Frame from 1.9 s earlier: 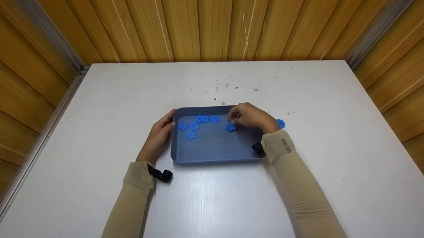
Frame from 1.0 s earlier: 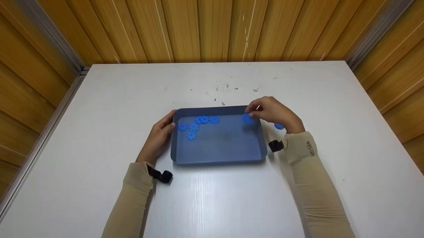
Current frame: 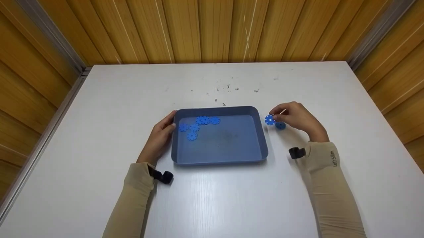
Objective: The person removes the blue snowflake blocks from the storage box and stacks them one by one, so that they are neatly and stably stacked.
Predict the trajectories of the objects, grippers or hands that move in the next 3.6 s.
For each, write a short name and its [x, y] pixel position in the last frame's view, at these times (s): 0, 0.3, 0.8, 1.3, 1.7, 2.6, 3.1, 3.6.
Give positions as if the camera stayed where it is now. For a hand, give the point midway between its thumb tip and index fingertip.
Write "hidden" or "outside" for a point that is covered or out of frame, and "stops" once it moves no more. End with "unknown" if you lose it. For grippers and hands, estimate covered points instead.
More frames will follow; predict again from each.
blue snowflake block: [270, 120] [275, 122] [280, 123] stops
right hand: [276, 118] [280, 120] [286, 122] [288, 122] [289, 123] [286, 118] [274, 114] unknown

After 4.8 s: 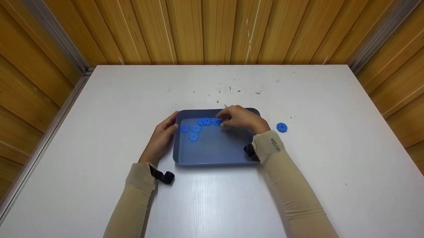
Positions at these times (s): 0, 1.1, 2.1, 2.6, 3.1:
blue snowflake block: [217, 122] [216, 126] [220, 131] [224, 131] hidden

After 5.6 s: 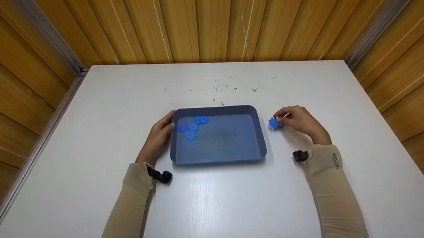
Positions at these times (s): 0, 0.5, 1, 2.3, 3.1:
right hand: [280, 121] [286, 120] [287, 121] [275, 113] unknown

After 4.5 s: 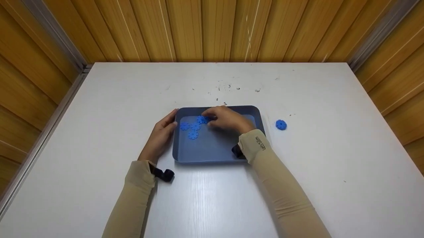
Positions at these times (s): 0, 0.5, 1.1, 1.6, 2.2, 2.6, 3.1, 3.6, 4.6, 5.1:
blue snowflake block: [205, 120] [206, 122] [208, 127] [210, 128] [219, 126] [226, 122] [238, 118] [250, 116] [278, 120] [281, 122]
right hand: [209, 123] [209, 126] [211, 130] [213, 129] [222, 124] [229, 120] [242, 117] [255, 115] [284, 118] [288, 121]

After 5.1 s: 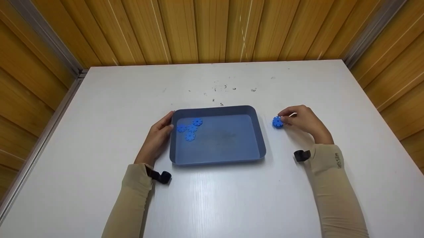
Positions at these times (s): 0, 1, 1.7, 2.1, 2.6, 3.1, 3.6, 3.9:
right hand: [285, 119] [285, 121] [286, 121] [285, 119] [279, 114] [267, 110] [251, 110] unknown

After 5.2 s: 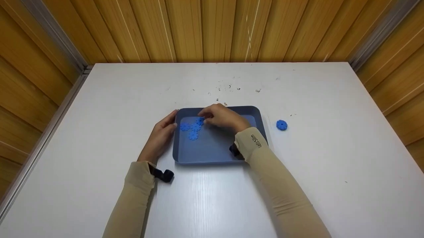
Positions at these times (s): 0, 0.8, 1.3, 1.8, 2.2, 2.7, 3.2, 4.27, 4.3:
blue snowflake block: [201, 121] [200, 121] [201, 125] [204, 126] [207, 128] [212, 128] [218, 124] [242, 118] [242, 118]
right hand: [205, 122] [202, 124] [205, 128] [207, 129] [210, 127] [215, 126] [221, 123] [246, 117] unknown

